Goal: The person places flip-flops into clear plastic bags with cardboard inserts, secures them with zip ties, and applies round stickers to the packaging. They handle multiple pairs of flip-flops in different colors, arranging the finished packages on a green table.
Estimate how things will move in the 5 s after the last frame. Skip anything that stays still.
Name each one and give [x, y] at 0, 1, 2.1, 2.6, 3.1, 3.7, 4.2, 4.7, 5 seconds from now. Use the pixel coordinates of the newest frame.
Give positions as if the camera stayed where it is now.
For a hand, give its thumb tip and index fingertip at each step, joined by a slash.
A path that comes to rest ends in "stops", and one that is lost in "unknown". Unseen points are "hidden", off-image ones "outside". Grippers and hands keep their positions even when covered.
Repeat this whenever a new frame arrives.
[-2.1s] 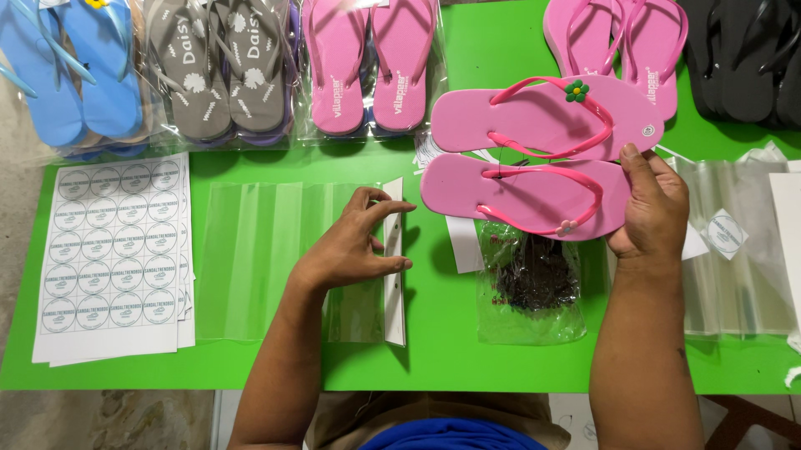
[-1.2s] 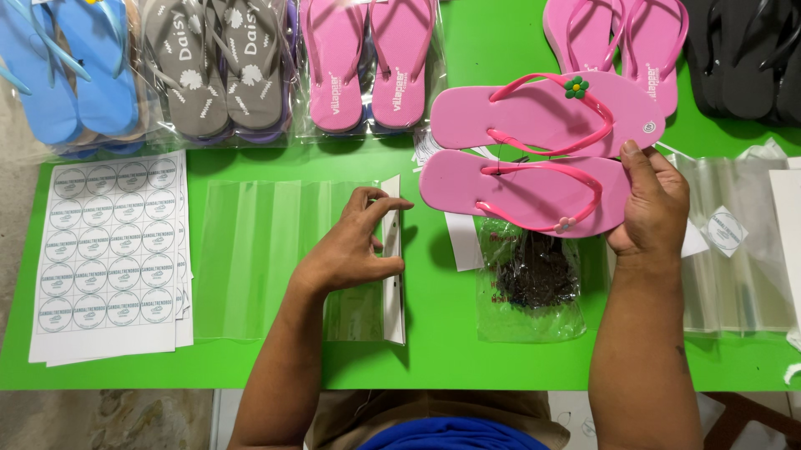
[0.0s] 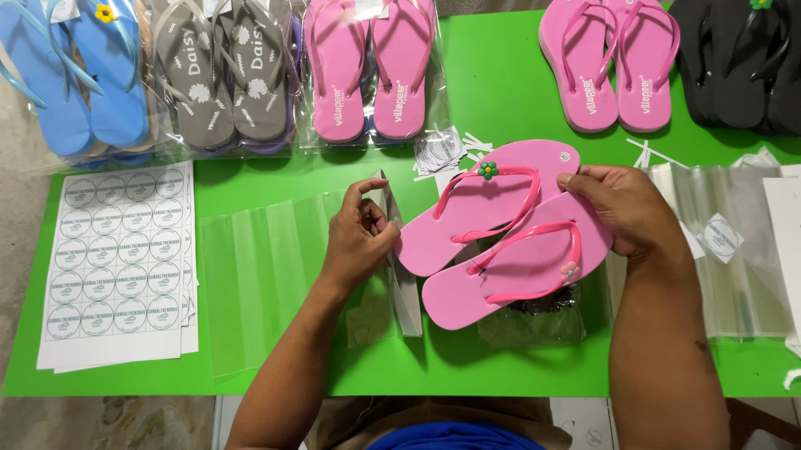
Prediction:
pair of pink flip-flops with flower charms: [503, 235] [455, 244] [424, 264] [397, 277] [389, 282] [383, 286] [377, 281] [374, 273] [381, 276]
clear plastic bag with white cardboard header: [303, 278] [317, 282] [317, 249] [324, 242] [329, 243] [323, 250] [320, 251] [326, 250] [334, 250]
left hand: [393, 225]/[384, 182] [402, 226]/[393, 186] [419, 234]/[412, 184] [386, 344]/[364, 297] [352, 346]/[333, 320] [355, 354]/[337, 333] [346, 355]/[330, 334] [355, 356]/[338, 337] [358, 357]/[350, 347]
right hand: [567, 177]/[559, 186] [520, 199]/[511, 198] [481, 235]/[475, 267] [453, 290]/[445, 287] [430, 329]/[431, 296] [423, 329]/[406, 320] [460, 294]/[447, 302] [421, 307]/[406, 324] [418, 359]/[409, 353]

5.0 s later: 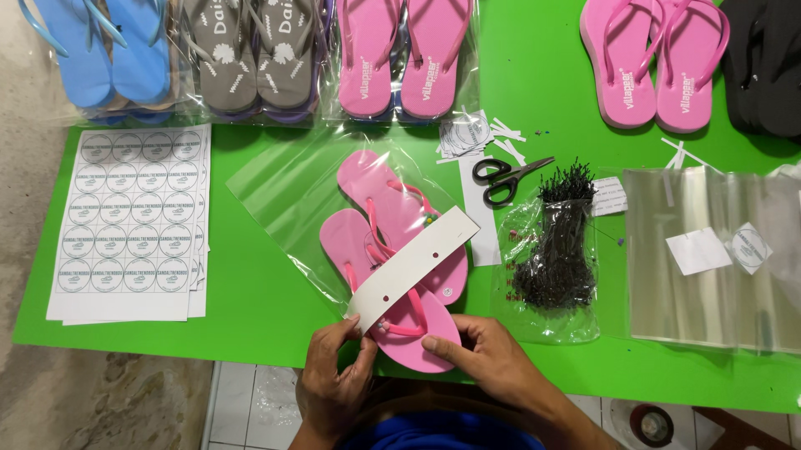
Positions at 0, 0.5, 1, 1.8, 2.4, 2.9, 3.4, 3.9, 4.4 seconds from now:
pair of pink flip-flops with flower charms: [396, 259] [392, 253] [379, 241] [372, 233] stops
clear plastic bag with white cardboard header: [350, 229] [350, 230] [355, 234] [351, 232] [367, 241] [379, 249] [384, 250] stops
left hand: [367, 338]/[362, 326] [370, 336]/[360, 321] [385, 348]/[375, 339] [411, 301]/[409, 279] [420, 337]/[420, 315] [434, 339]/[436, 324] [409, 325]/[395, 303] [396, 304]/[364, 267] [367, 296]/[350, 266]
right hand: [428, 343]/[418, 338] [428, 327]/[420, 312] [433, 300]/[420, 303] [442, 278]/[436, 277] [429, 296]/[433, 299] [402, 301]/[404, 306] [439, 315]/[443, 306] [428, 310]/[418, 266] [413, 338]/[388, 306]

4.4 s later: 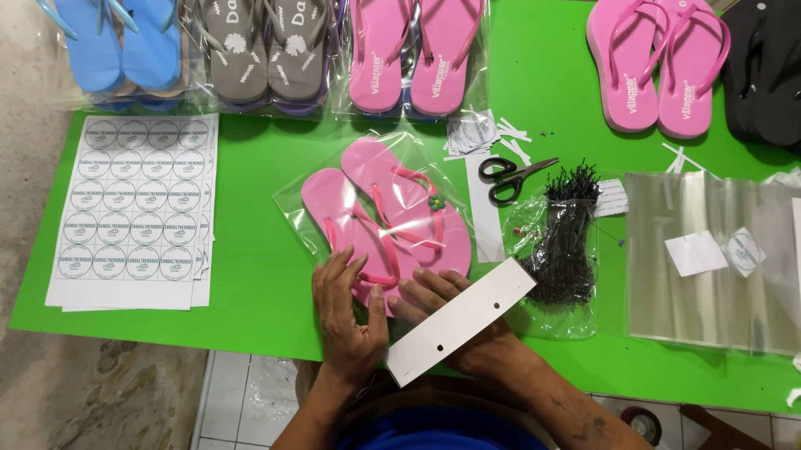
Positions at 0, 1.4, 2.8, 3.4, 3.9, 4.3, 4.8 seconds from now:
small paper label with round logo: [471, 132] [471, 132] [471, 132] [471, 132] [471, 132] [478, 127] [544, 84]
left hand: [378, 288]/[363, 258] [392, 294]/[368, 259] [412, 296]/[373, 258] [409, 297]/[372, 260] [411, 299]/[374, 261] [410, 299]/[373, 262] [404, 300]/[364, 263]
right hand: [422, 332]/[400, 299] [439, 298]/[430, 266] [510, 338]/[486, 311] [483, 142]/[497, 104] [494, 129]/[503, 124] [485, 139]/[502, 128] [557, 93]/[565, 91]

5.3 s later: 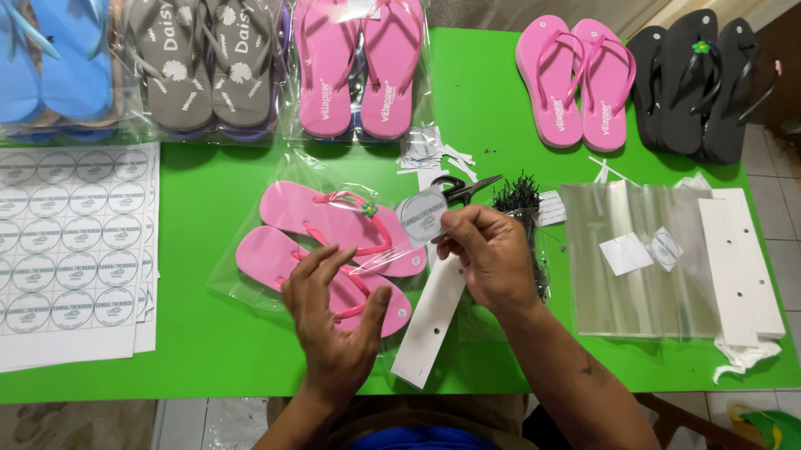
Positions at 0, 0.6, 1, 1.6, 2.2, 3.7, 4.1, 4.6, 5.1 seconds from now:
pair of pink flip-flops with flower charms: [333, 255] [333, 255] [333, 255] [333, 255] [333, 255] [333, 255] [326, 268] [318, 297] [320, 297]
clear plastic bag with white cardboard header: [342, 264] [342, 264] [342, 264] [342, 264] [339, 265] [341, 265] [343, 280] [337, 305] [334, 303]
small paper label with round logo: [423, 215] [401, 264] [415, 282] [485, 300] [397, 280] [381, 273] [380, 284] [378, 308] [375, 307]
left hand: [384, 293]/[348, 259] [396, 243]/[388, 252] [420, 267]/[404, 264] [424, 358]/[420, 333] [419, 360]/[419, 333] [389, 369]/[398, 345] [396, 384]/[402, 369] [417, 413]/[417, 393] [420, 258]/[416, 213]
right hand: [453, 218]/[445, 227] [415, 261]/[409, 258] [433, 279]/[430, 274] [509, 303]/[498, 314] [425, 294]/[420, 302] [444, 299]/[449, 330] [424, 311]/[418, 320] [439, 276]/[425, 281] [435, 280]/[422, 285]

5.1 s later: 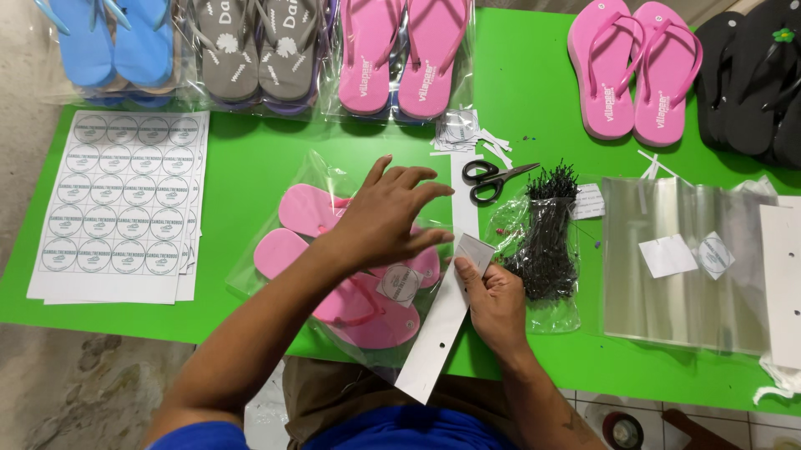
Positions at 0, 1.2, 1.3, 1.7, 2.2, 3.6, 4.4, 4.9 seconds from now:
pair of pink flip-flops with flower charms: [347, 266] [374, 280] [375, 277] [375, 275] [375, 281] [373, 264] [363, 246] [317, 271]
clear plastic bag with white cardboard header: [360, 275] [374, 268] [375, 266] [377, 261] [376, 265] [373, 248] [363, 233] [321, 255]
small paper label with round logo: [399, 284] [371, 220] [371, 218] [374, 216] [373, 221] [364, 208] [351, 192] [318, 211]
left hand: [448, 238]/[448, 193] [329, 194]/[335, 193] [335, 188]/[339, 185] [336, 183]/[338, 176] [336, 171]/[340, 174] [307, 148]/[316, 154] [270, 167]/[250, 149] [212, 389]/[229, 368]
right hand: [461, 262]/[448, 267] [434, 186]/[425, 182] [435, 188]/[428, 182] [436, 184]/[432, 177] [439, 182]/[432, 186] [450, 173]/[426, 179] [406, 244]/[397, 205] [361, 269]/[366, 265]

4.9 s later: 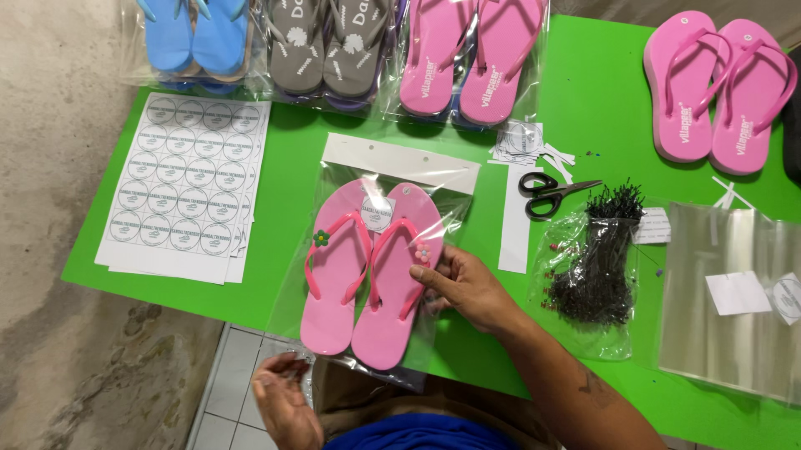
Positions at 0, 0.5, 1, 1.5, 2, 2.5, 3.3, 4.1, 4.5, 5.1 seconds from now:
pair of pink flip-flops with flower charms: [372, 273] [351, 307] [350, 307] [315, 159] outside outside outside stops
clear plastic bag with white cardboard header: [376, 256] [354, 288] [354, 290] [321, 134] outside outside outside stops
small paper label with round logo: [377, 212] [355, 244] [354, 245] [323, 79] hidden hidden hidden outside stops
left hand: [262, 374]/[277, 355] [334, 368]/[335, 360] [332, 374]/[330, 357] [299, 255]/[300, 255] [319, 27]/[315, 40] [309, 33]/[311, 39] [305, 54]/[312, 73] [448, 146]/[443, 146] [454, 153]/[449, 153] [459, 156]/[454, 154]
right hand: [414, 274]/[417, 270] [400, 308]/[407, 307] [412, 276]/[409, 298] [482, 229]/[440, 251] [458, 251]/[428, 268] [452, 253]/[428, 273] [449, 254]/[427, 275] [459, 245]/[434, 266] stops

